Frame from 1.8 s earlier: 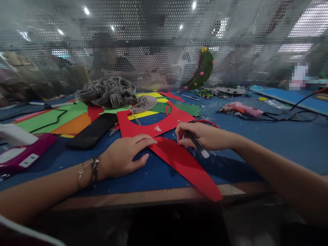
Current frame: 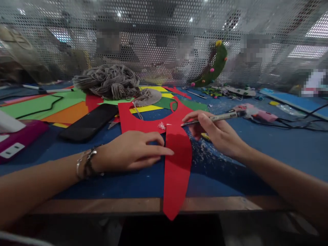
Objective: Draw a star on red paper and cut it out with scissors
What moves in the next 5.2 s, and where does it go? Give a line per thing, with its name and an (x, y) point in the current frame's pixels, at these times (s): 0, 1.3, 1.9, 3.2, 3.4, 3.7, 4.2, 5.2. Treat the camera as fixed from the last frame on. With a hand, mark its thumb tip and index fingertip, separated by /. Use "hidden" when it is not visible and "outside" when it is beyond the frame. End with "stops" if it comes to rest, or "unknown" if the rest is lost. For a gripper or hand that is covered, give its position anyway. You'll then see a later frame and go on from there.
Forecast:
black pen with barcode label: (215, 118) (213, 133) (202, 131) (204, 129) (205, 129) (206, 131) (213, 133) (216, 132)
left hand: (157, 154)/(172, 154) (159, 161)/(173, 163) (157, 161)/(173, 163) (159, 161)/(173, 163) (159, 161)/(173, 163) (158, 161)/(174, 163) (158, 161)/(173, 164) (155, 161)/(174, 163)
right hand: (195, 117)/(189, 128) (183, 139)/(195, 143) (178, 132)/(185, 136) (181, 134)/(190, 139) (182, 135)/(191, 140) (185, 140)/(195, 143) (191, 140)/(199, 145) (188, 134)/(194, 137)

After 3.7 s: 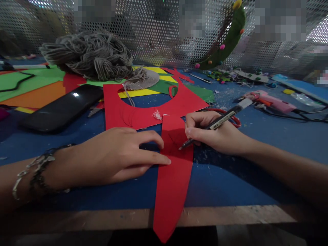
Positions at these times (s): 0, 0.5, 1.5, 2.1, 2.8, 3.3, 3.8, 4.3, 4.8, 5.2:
black pen with barcode label: (216, 124) (227, 127) (229, 125) (231, 126) (235, 131) (235, 135) (232, 132) (232, 136) (232, 136) (248, 118)
right hand: (186, 133)/(199, 138) (195, 135)/(205, 142) (190, 126)/(197, 131) (191, 129)/(200, 134) (191, 140)/(205, 144) (192, 146)/(206, 150) (192, 144)/(207, 148) (191, 149)/(206, 152) (191, 150)/(206, 153) (203, 120)/(214, 126)

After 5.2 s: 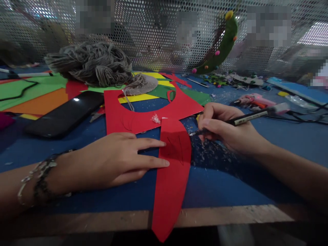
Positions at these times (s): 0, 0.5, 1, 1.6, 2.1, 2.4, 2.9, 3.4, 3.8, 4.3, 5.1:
black pen with barcode label: (238, 121) (220, 126) (222, 128) (214, 131) (231, 129) (218, 139) (218, 138) (221, 139) (223, 133) (229, 125) (226, 127)
tapered red paper piece: (172, 176) (172, 173) (176, 170) (196, 172) stops
right hand: (199, 124)/(208, 129) (195, 121)/(191, 121) (191, 130)/(199, 123) (184, 132)/(191, 127) (187, 128)/(179, 135) (182, 146)/(194, 145) (183, 143)/(197, 147) (187, 150)/(201, 153) (188, 143)/(200, 145) (193, 131)/(204, 137) (190, 132)/(201, 136)

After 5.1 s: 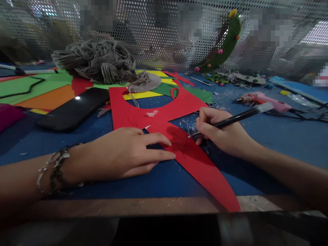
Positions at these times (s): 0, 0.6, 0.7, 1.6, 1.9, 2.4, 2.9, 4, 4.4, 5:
black pen with barcode label: (231, 121) (231, 127) (232, 127) (236, 115) (253, 108) (248, 97) (312, 75) (258, 161) (240, 165) (240, 166)
tapered red paper piece: (199, 164) (198, 164) (199, 164) (201, 165) (199, 163) (198, 162) (203, 169) (225, 211) (200, 175) (191, 157)
left hand: (156, 160)/(174, 156) (155, 161)/(173, 157) (155, 161)/(173, 157) (156, 160)/(174, 157) (157, 148)/(170, 139) (162, 133)/(165, 128) (167, 133)/(162, 140) unknown
right hand: (195, 126)/(206, 130) (196, 134)/(210, 138) (195, 135)/(210, 139) (204, 119)/(217, 123) (210, 103)/(219, 116) (263, 71)/(214, 90) unknown

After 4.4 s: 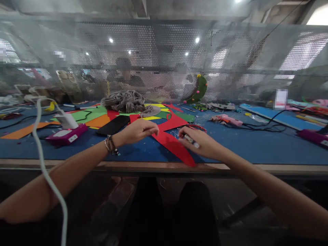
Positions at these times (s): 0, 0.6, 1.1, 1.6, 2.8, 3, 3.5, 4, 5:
black pen with barcode label: (189, 139) (192, 143) (188, 130) (187, 123) (189, 128) stops
left hand: (160, 131)/(156, 136) (157, 129)/(160, 131) (153, 142)/(163, 147) (150, 143)/(165, 147) stops
right hand: (178, 141)/(179, 139) (186, 148)/(179, 141) (181, 132)/(179, 132) (178, 127)/(177, 127) (178, 130)/(179, 133) stops

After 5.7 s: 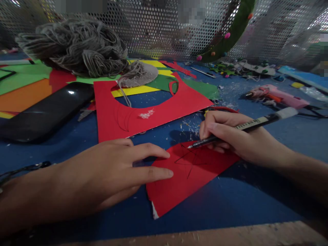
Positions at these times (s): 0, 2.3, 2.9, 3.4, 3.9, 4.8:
black pen with barcode label: (242, 128) (266, 129) (262, 129) (266, 128) (267, 131) (267, 136)
tapered red paper piece: (189, 171) hidden (213, 168) stops
right hand: (204, 128)/(209, 140) (208, 128)/(223, 137) (207, 130)/(220, 138) (207, 132)/(224, 140) (209, 136)/(230, 144) (215, 153)/(237, 159)

